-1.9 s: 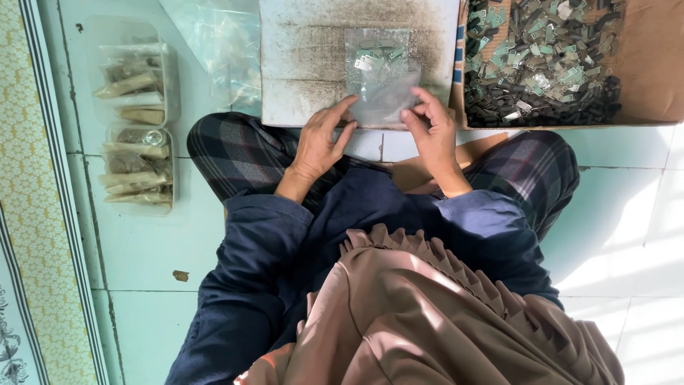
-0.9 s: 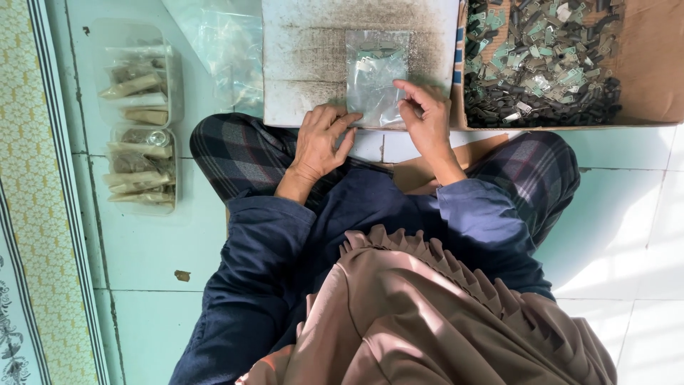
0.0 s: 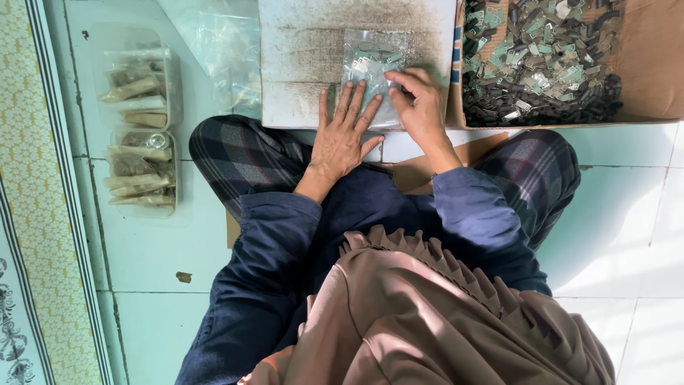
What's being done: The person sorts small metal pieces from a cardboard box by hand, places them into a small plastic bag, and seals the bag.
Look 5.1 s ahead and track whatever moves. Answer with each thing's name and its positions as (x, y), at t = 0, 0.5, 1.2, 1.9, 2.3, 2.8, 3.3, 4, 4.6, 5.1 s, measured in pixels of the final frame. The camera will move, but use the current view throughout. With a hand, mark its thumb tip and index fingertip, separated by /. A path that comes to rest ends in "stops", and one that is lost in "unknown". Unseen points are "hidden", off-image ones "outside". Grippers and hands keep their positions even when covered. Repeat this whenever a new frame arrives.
left hand: (387, 137)/(380, 95) (383, 141)/(384, 101) (380, 142)/(382, 105) (379, 141)/(385, 103) (379, 141)/(384, 103) (378, 139)/(384, 103) (371, 132)/(382, 101) (359, 121)/(363, 111) (355, 99)/(350, 97) (357, 88)/(348, 87)
right hand: (392, 89)/(387, 75) (398, 73)/(395, 57) (342, 73)/(350, 67) (401, 64)/(405, 62) (390, 76)/(395, 70) (396, 75)/(405, 66) (378, 133)/(384, 101) (388, 121)/(384, 111) (398, 93)/(398, 95) (395, 90)/(400, 89)

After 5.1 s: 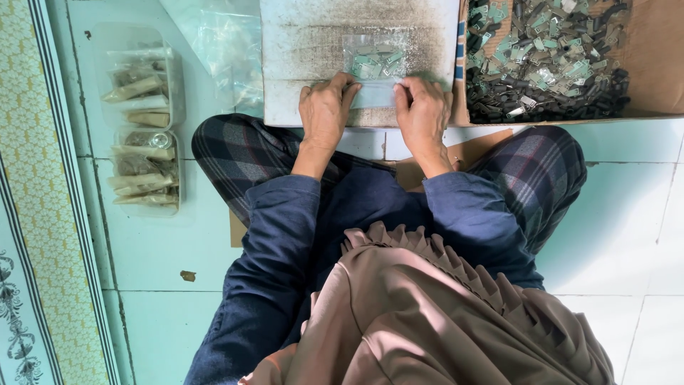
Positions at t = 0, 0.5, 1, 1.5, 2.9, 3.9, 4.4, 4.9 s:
left hand: (358, 85)/(349, 85) (356, 85)/(348, 81) (345, 101)/(356, 85) (360, 112)/(354, 91) (348, 92)/(342, 86) (354, 83)/(346, 83) (355, 78)/(352, 70) (352, 79)/(371, 78)
right hand: (397, 87)/(402, 85) (397, 89)/(401, 82) (396, 89)/(395, 81) (395, 101)/(402, 88) (400, 90)/(400, 83) (399, 79)/(406, 77) (395, 74)/(410, 79) (400, 60)/(411, 54)

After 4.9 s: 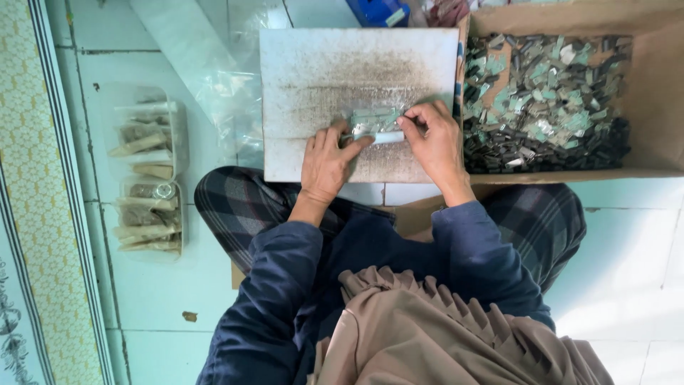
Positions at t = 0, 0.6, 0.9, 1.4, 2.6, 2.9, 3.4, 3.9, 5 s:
strip of clear adhesive tape: hidden hidden (392, 19) (400, 15) (407, 10) (425, 99) (445, 137) (428, 132) (385, 115)
left hand: (352, 140)/(370, 139) (344, 155)/(369, 140) (339, 158)/(368, 141) (339, 155)/(366, 137) (342, 150)/(366, 138) (347, 142)/(358, 144) stops
right hand: (398, 119)/(409, 115) (396, 3)/(395, 6) (390, 11)/(392, 14) (403, 13)/(404, 13) (414, 15)/(412, 12) (432, 98)/(431, 88) (454, 136)/(456, 137) (428, 127)/(428, 121) (378, 125)/(395, 106)

